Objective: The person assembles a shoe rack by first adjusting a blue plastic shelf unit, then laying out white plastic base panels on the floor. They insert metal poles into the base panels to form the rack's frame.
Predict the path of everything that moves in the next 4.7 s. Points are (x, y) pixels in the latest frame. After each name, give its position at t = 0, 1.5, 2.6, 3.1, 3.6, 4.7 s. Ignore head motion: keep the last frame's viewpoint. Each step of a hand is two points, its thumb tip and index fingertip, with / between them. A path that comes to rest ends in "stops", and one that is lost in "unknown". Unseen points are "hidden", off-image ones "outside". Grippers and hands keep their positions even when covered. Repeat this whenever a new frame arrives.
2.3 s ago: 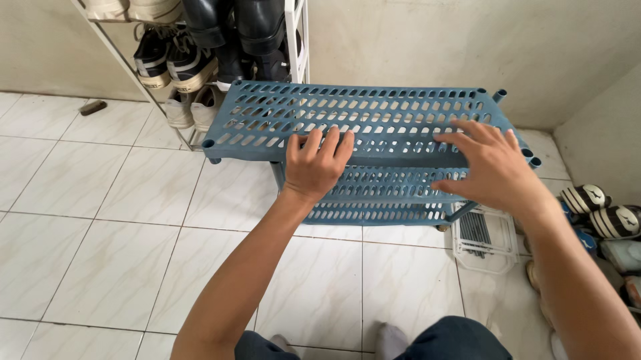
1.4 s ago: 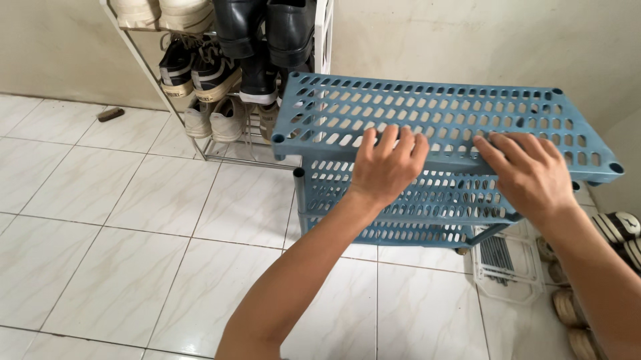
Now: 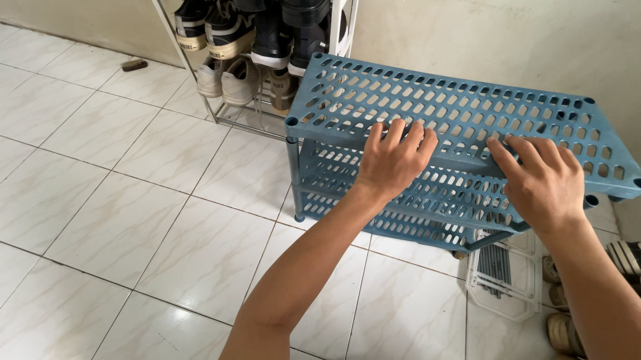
blue perforated plastic shelf panel: (451, 120) (436, 123) (425, 126) (409, 125) (415, 119) (414, 121)
left hand: (418, 138)/(424, 133) (586, 211)/(608, 176) (558, 189)/(591, 174) (549, 189)/(583, 174) stops
right hand: (515, 172)/(492, 141) (628, 184)/(586, 185) (598, 186)/(549, 189) (588, 188)/(550, 197) (597, 189)/(547, 181) (575, 196)/(549, 204)

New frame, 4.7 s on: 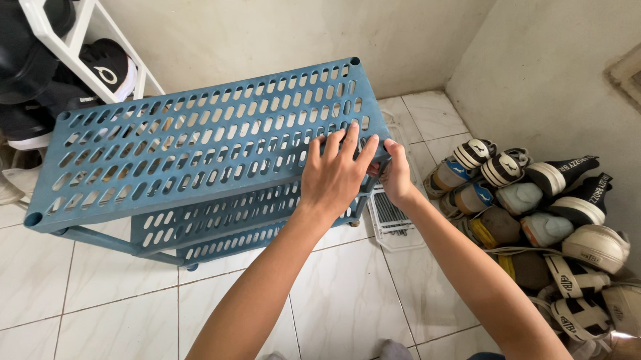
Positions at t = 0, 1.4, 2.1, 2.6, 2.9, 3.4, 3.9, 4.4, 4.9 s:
blue perforated plastic shelf panel: (210, 142) (213, 171) (207, 179) (209, 175) (209, 178) (206, 176) (208, 176) (206, 181) (210, 157)
left hand: (358, 158)/(374, 136) (339, 100)/(332, 86) (349, 95)/(334, 107) (345, 95)/(335, 107) (341, 92)/(329, 109) (342, 92)/(329, 113) (338, 90)/(327, 108) (335, 93)/(325, 112) (313, 170)/(301, 138)
right hand: (390, 142)/(377, 158) (369, 76)/(348, 89) (362, 91)/(346, 111) (358, 94)/(345, 112) (359, 94)/(342, 114) (359, 96)/(349, 114) (353, 91)/(343, 104) (352, 92)/(352, 101) (339, 80)/(341, 70)

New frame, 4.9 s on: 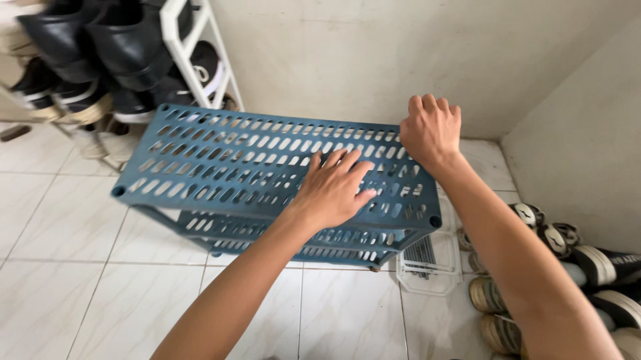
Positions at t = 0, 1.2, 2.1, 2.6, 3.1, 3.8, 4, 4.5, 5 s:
blue perforated plastic shelf panel: (285, 163) (260, 159) (257, 161) (262, 155) (254, 154) (241, 157) (241, 153) (256, 156) (254, 164)
left hand: (374, 194)/(369, 164) (75, 172)/(97, 166) (119, 187)/(155, 203) (140, 183)/(162, 201) (140, 178)/(163, 201) (139, 192)/(154, 218) (130, 189)/(152, 220) (143, 192)/(162, 216) (129, 203)/(151, 230)
right hand: (412, 120)/(416, 112) (196, 202)/(154, 171) (177, 196)/(123, 177) (172, 201)/(128, 176) (175, 204)/(133, 165) (161, 220)/(124, 157) (165, 221)/(128, 155) (159, 223)/(125, 156) (159, 230)/(117, 166)

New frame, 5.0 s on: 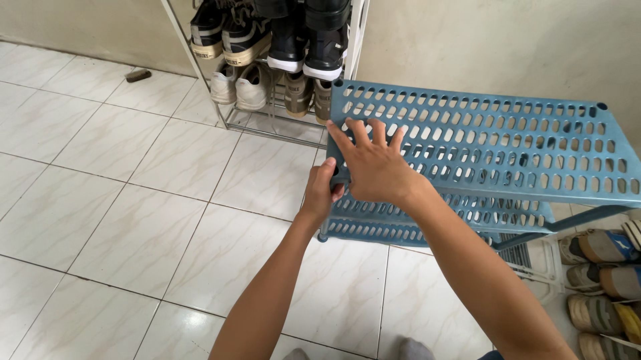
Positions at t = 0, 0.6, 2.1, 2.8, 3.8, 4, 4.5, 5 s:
blue perforated plastic shelf panel: (481, 143) (482, 143) (471, 164) (473, 166) (469, 163) (468, 164) (471, 165) (462, 164)
left hand: (330, 159)/(337, 189) (328, 119)/(325, 120) (318, 108)/(338, 120) (320, 113)/(334, 128) (321, 104)/(335, 116) (322, 107)/(339, 118) (320, 111)/(337, 119) (327, 126)/(311, 106)
right hand: (354, 190)/(333, 122) (360, 144)/(360, 119) (332, 108)/(336, 115) (331, 111)/(334, 117) (331, 109)/(334, 117) (332, 109)/(335, 115) (330, 110)/(335, 115) (327, 115)/(345, 116)

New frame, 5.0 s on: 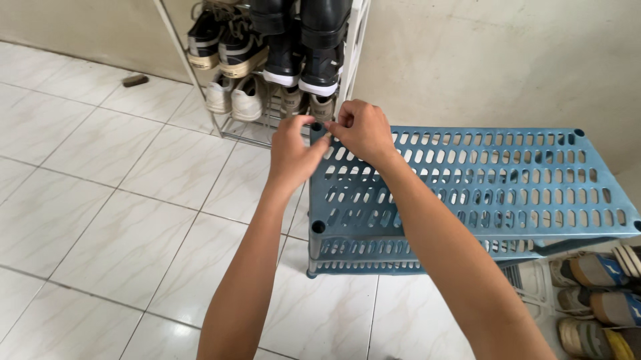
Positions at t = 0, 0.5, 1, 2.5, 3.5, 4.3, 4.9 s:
blue perforated plastic shelf panel: (463, 178) (481, 193) (485, 188) (453, 158) (389, 137) (379, 133) (348, 123)
blue plastic shelf unit with posts: (421, 245) (421, 245) (421, 245) (412, 224) (372, 207) (365, 204) (343, 197)
left hand: (327, 137)/(312, 118) (407, 223)/(381, 173) (406, 242)/(431, 181) (436, 221)/(434, 164) (401, 197)/(396, 147) (385, 189)/(376, 143) (350, 176)/(342, 137)
right hand: (328, 127)/(346, 128) (387, 166)/(382, 146) (453, 185)/(449, 165) (487, 223)/(471, 163) (469, 165)/(491, 134) (499, 149)/(508, 139) (470, 144)/(481, 131)

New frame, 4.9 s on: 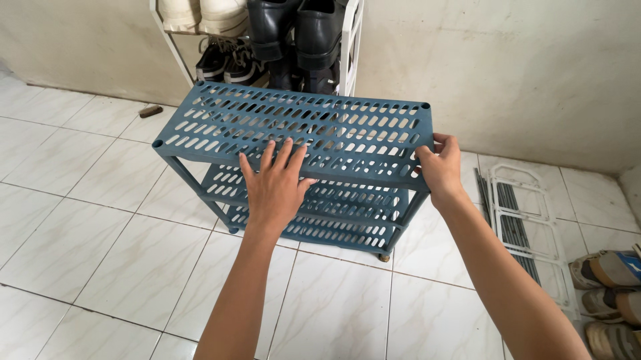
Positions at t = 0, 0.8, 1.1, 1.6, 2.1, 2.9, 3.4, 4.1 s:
blue perforated plastic shelf panel: (301, 133) (276, 125) (249, 118) (223, 112) stops
blue plastic shelf unit with posts: (309, 202) (284, 196) (257, 188) (238, 182) stops
left hand: (313, 182)/(302, 148) (339, 180)/(319, 149) (307, 169)/(289, 142) (286, 166)/(270, 140) (334, 148)/(319, 127) (339, 156)/(338, 133) (333, 152)/(335, 131) (337, 156)/(325, 132)
right hand: (420, 148)/(432, 136) (381, 150)/(399, 134) (352, 175)/(370, 138) (326, 180)/(344, 132) (356, 179)/(367, 145) (337, 208)/(337, 206) (336, 198)/(335, 191) (333, 190)/(331, 174)

